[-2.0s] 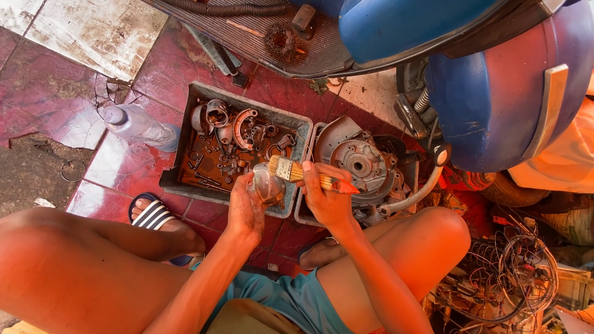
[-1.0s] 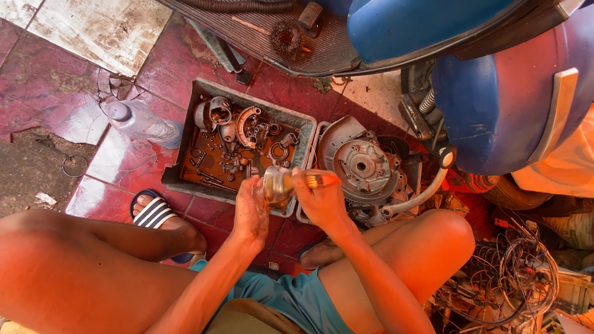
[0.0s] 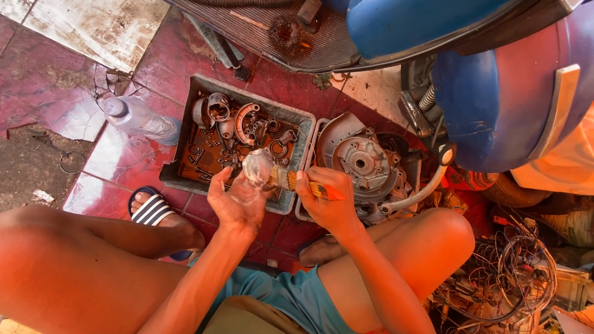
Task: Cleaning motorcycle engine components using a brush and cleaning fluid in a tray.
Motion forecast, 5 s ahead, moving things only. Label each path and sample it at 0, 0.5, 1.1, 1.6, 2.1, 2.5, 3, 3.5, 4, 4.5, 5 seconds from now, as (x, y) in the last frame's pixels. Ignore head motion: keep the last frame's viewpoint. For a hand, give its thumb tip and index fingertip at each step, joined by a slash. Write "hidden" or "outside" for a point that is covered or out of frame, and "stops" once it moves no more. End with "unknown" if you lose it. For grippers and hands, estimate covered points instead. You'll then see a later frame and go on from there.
paintbrush with yellow, red-tipped handle: (304, 184) (305, 185) (331, 176) (339, 181) (334, 187) (336, 179) (333, 179) (334, 176) (339, 175) (341, 171) (343, 170)
small silver metal engine part: (258, 173) (259, 170) (280, 186) (285, 191) (286, 189) (287, 189) (286, 186) (285, 184) (284, 186) (281, 192) (281, 196)
left hand: (226, 164)/(248, 165) (229, 172)/(248, 162) (267, 171)/(261, 167) (269, 185)/(272, 194) (283, 183)/(283, 182) (285, 184)/(284, 184) (281, 182)/(282, 178) (280, 181)/(281, 178) (279, 182)/(280, 178) (274, 178)/(271, 189) (275, 176)/(272, 193)
right hand: (302, 164)/(308, 194) (300, 173)/(304, 208) (329, 164)/(323, 178) (337, 163)/(327, 185) (328, 167)/(324, 191) (341, 160)/(334, 187) (335, 157)/(330, 188) (339, 158)/(332, 190) (338, 163)/(327, 184) (337, 154)/(322, 181) (340, 153)/(325, 185)

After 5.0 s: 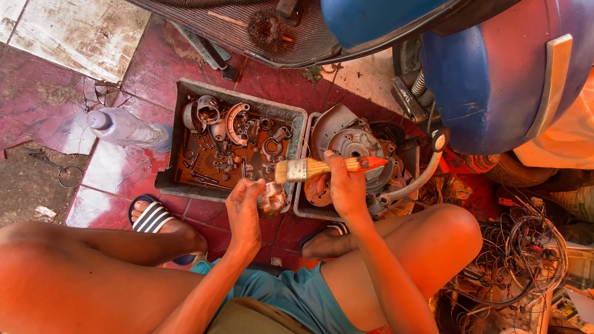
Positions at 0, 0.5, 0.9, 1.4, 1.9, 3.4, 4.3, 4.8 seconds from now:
paintbrush with yellow, red-tipped handle: (330, 167) (330, 169) (325, 179) (319, 178) (316, 185) (293, 211) (299, 187) (291, 189)
small silver metal engine part: (271, 198) (263, 196) (259, 200) (255, 201) (251, 197) (250, 189) (261, 188) (265, 189)
left hand: (263, 178)/(261, 195) (251, 173)/(253, 188) (244, 174)/(245, 188) (236, 173)/(243, 191) (235, 173)/(236, 191) (233, 167)/(248, 175) (240, 178)/(259, 178) (243, 176)/(261, 179)
right hand: (326, 150)/(314, 183) (326, 151)/(312, 183) (313, 164)/(310, 191) (315, 166)/(311, 199) (310, 167)/(310, 197) (285, 202)/(285, 204) (289, 170)/(296, 195) (281, 170)/(291, 198)

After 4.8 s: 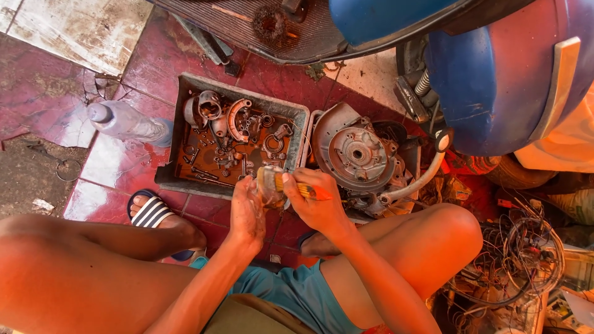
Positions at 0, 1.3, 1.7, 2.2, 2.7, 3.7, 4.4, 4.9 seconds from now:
paintbrush with yellow, red-tipped handle: (295, 187) (301, 192) (306, 183) (318, 172) (311, 181) (299, 198) (309, 181) (309, 191)
small silver metal engine part: (268, 186) (254, 171) (251, 167) (261, 175) (267, 186) (251, 187) (257, 187) (263, 190)
left hand: (246, 173)/(264, 176) (222, 164)/(250, 163) (220, 164)/(245, 156) (242, 162)/(260, 160) (253, 162)/(265, 169) (227, 168)/(240, 170) (233, 169)/(255, 163) (234, 174)/(260, 156)
right hand: (286, 168)/(295, 196) (294, 175)/(306, 200) (304, 163)/(306, 195) (310, 156)/(303, 190) (300, 166)/(312, 193) (287, 179)/(305, 205) (300, 165)/(283, 167) (295, 173)/(279, 174)

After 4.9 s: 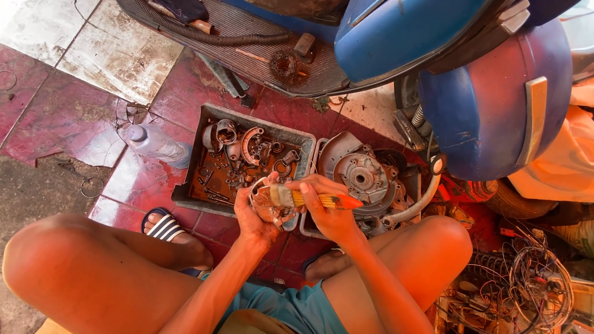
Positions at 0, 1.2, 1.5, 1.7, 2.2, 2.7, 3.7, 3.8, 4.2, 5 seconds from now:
paintbrush with yellow, red-tipped handle: (315, 199) (309, 191) (314, 189) (317, 185) (321, 184) (309, 206) (326, 179) (331, 175) (323, 182) (341, 186)
small silver metal engine part: (272, 202) (277, 217) (277, 216) (276, 216) (277, 215) (276, 214) (274, 212) (275, 211) (277, 213) (281, 211)
left hand: (247, 186)/(271, 171) (261, 193)/(275, 198) (260, 193)/(275, 200) (261, 192)/(277, 200) (265, 197)/(277, 200) (259, 186)/(270, 200) (270, 201)/(278, 189) (272, 204)/(279, 189) (282, 212)/(288, 196) (278, 214)/(285, 201)
right hand: (303, 183)/(289, 184) (298, 177)/(284, 178) (306, 173)/(291, 175) (311, 169)/(294, 172) (313, 167)/(295, 167) (298, 195)/(282, 191) (325, 163)/(303, 170) (330, 160)/(308, 163) (323, 166)/(303, 173) (341, 170)/(315, 168)

